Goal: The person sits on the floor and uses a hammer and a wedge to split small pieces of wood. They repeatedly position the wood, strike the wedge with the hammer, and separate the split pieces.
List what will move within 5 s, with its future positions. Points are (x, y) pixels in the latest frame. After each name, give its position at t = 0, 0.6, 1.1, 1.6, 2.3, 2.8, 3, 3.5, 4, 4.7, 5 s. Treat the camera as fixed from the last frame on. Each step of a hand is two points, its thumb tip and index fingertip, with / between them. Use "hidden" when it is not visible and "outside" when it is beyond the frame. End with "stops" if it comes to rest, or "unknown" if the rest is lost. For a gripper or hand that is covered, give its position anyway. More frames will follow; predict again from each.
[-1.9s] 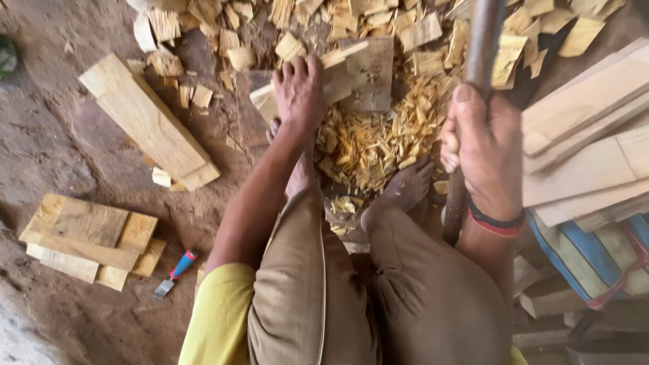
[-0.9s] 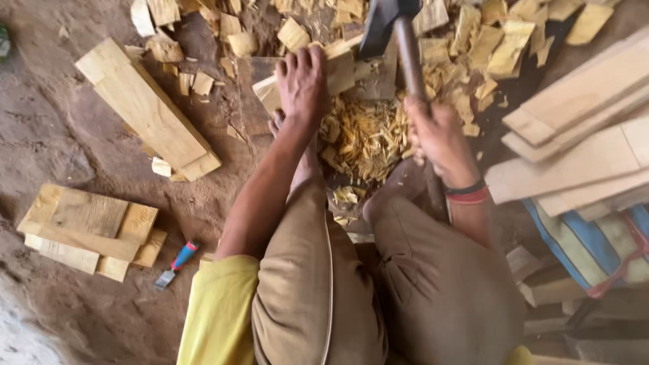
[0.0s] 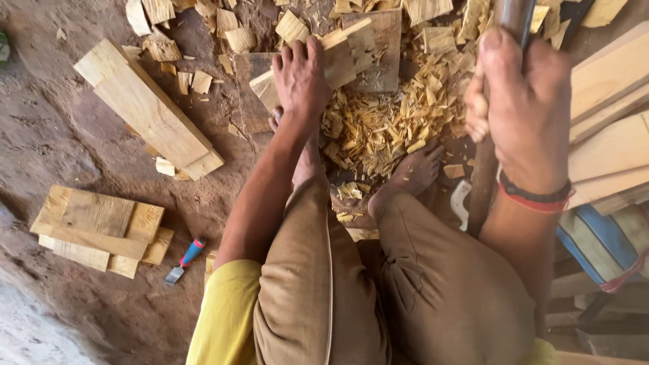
axe with dark metal head and long handle: (510, 30) (482, 46) (428, 71) (400, 74) (420, 61) (396, 92) (435, 62) (415, 69) (457, 24) (418, 81) (415, 73)
small notched wooden board: (312, 65) (310, 66) (308, 66) (306, 71) (309, 68) (308, 68) (312, 66) (311, 69) (317, 65) (322, 58) (292, 16)
left hand: (305, 81)/(309, 38) (305, 79)/(308, 42) (299, 82)/(306, 43) (298, 79)/(304, 42) (305, 77)/(306, 44) (305, 81)/(308, 37) (308, 79)/(313, 45) (306, 79)/(314, 41) (310, 85)/(316, 41) (344, 88)/(336, 19) (322, 46)/outside
right hand: (486, 47)/(470, 74) (468, 61)/(460, 86) (423, 98)/(419, 112) (393, 99)/(394, 122) (423, 86)/(418, 105) (394, 109)/(398, 128) (434, 93)/(431, 110) (409, 98)/(410, 113) (450, 56)/(446, 80) (417, 108)/(417, 121) (414, 95)/(422, 122)

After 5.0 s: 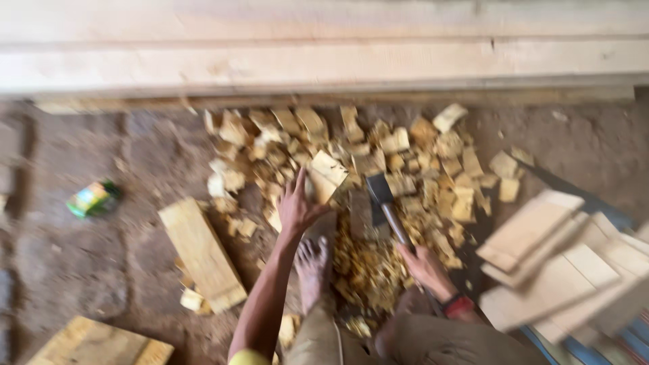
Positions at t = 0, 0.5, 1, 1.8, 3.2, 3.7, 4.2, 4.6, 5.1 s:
axe with dark metal head and long handle: (398, 228) (389, 212) (375, 199) (382, 206) (379, 220) (372, 225) (386, 242) (397, 238) (405, 234)
small notched wooden board: (309, 190) (305, 216) (355, 192) (347, 184) (297, 231) (304, 221) (313, 227) (319, 222) (318, 221)
left hand: (329, 209)/(300, 166) (303, 209)/(302, 195) (361, 182)/(359, 155) (350, 194)/(347, 160) (335, 205)/(335, 194) (327, 216)/(320, 209) (323, 234)/(323, 217) (343, 210)/(343, 203) (339, 214)/(355, 204)
right hand: (400, 244)/(410, 266) (387, 223)/(395, 241) (372, 213)/(385, 225) (373, 205)/(389, 222) (378, 229)/(390, 246) (376, 242)/(385, 254) (391, 268)/(389, 276) (399, 262)/(397, 273) (406, 260)/(403, 268)

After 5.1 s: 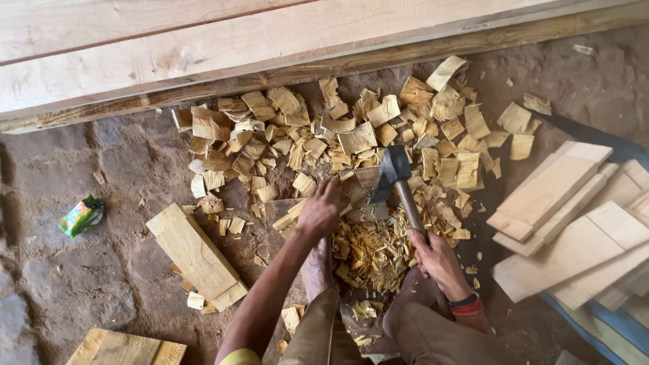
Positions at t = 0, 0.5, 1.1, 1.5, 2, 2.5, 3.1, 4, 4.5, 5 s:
axe with dark metal head and long handle: (410, 208) (414, 196) (419, 174) (387, 190) (389, 192) (454, 156) (477, 151) (382, 202) (454, 164) (446, 169)
left hand: (336, 196)/(351, 183) (320, 221)/(316, 203) (323, 218)/(319, 194) (328, 214)/(316, 185) (322, 219)/(317, 192) (322, 223)/(316, 195) (323, 222)/(316, 192) (322, 218)/(315, 190) (322, 224)/(316, 194) (326, 223)/(316, 191)
right hand: (412, 235)/(410, 243) (418, 224)/(416, 233) (422, 202)/(422, 216) (387, 217)/(388, 221) (393, 212)/(399, 228) (446, 197)/(442, 208) (462, 191)/(461, 205) (382, 219)/(390, 234) (444, 198)/(445, 215) (445, 197)/(441, 212)

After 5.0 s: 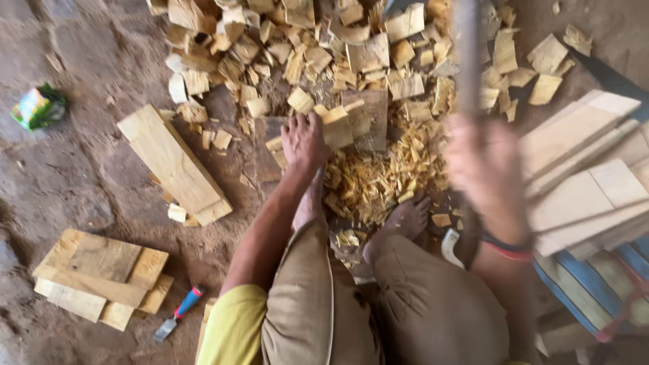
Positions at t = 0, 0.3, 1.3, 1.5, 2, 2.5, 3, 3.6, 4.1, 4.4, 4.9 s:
axe with dark metal head and long handle: (467, 96) (418, 115) (434, 121) (501, 99) (457, 110) (405, 130) (391, 130) (441, 111) (514, 94) (392, 142) (508, 96)
left hand: (318, 149)/(312, 113) (317, 150)/(312, 118) (321, 147)/(312, 104) (314, 151)/(307, 113) (312, 150)/(306, 116) stops
right hand: (458, 128)/(449, 144) (410, 144)/(404, 156) (430, 153)/(423, 164) (473, 127)/(463, 141) (447, 137)/(441, 151) (396, 156)/(396, 171) (391, 152)/(393, 171) (426, 131)/(420, 151) (496, 118)/(485, 135) (387, 153)/(389, 168) (492, 108)/(483, 142)

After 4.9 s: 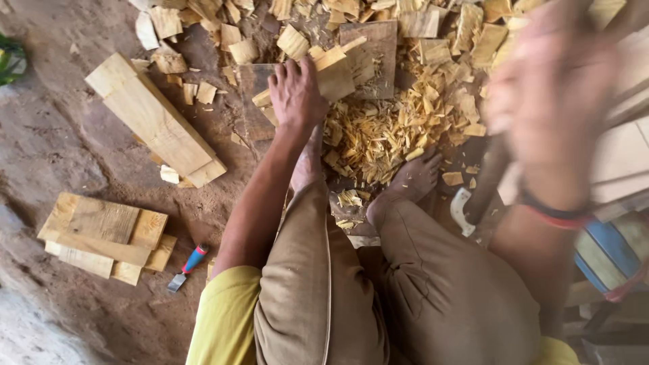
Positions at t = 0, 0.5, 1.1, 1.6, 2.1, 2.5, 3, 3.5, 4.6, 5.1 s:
axe with dark metal head and long handle: (553, 35) (545, 40) (483, 52) (409, 86) (456, 53) (488, 46) (410, 87) (397, 94) (534, 34) (413, 93)
right hand: (529, 52)/(510, 97) (529, 67)/(511, 105) (475, 79)/(463, 97) (404, 111)/(403, 128) (444, 78)/(439, 111) (484, 68)/(468, 92) (415, 121)/(414, 138) (398, 116)/(405, 140) (517, 49)/(498, 90) (412, 122)/(413, 138)

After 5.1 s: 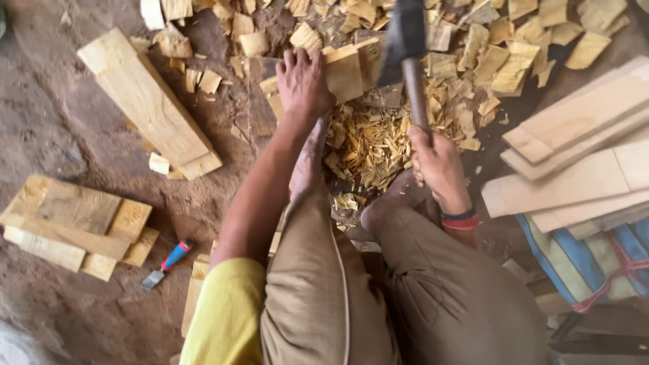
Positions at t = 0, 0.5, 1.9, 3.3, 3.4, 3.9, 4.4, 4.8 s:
axe with dark metal head and long handle: (417, 104) (436, 98) (418, 95) (447, 76) (400, 82) (473, 52) (490, 49) (422, 70)
left hand: (316, 98)/(315, 52) (344, 104)/(334, 48) (323, 97)/(323, 32) (307, 95)/(316, 61) (307, 93)/(315, 58) (305, 96)/(313, 60) (305, 96)/(314, 56) (310, 93)/(322, 53)
right hand: (413, 132)/(412, 148) (429, 122)/(428, 142) (415, 125)/(420, 148) (444, 104)/(432, 125) (405, 107)/(401, 131) (464, 79)/(446, 106) (484, 74)/(464, 110) (424, 101)/(419, 124)

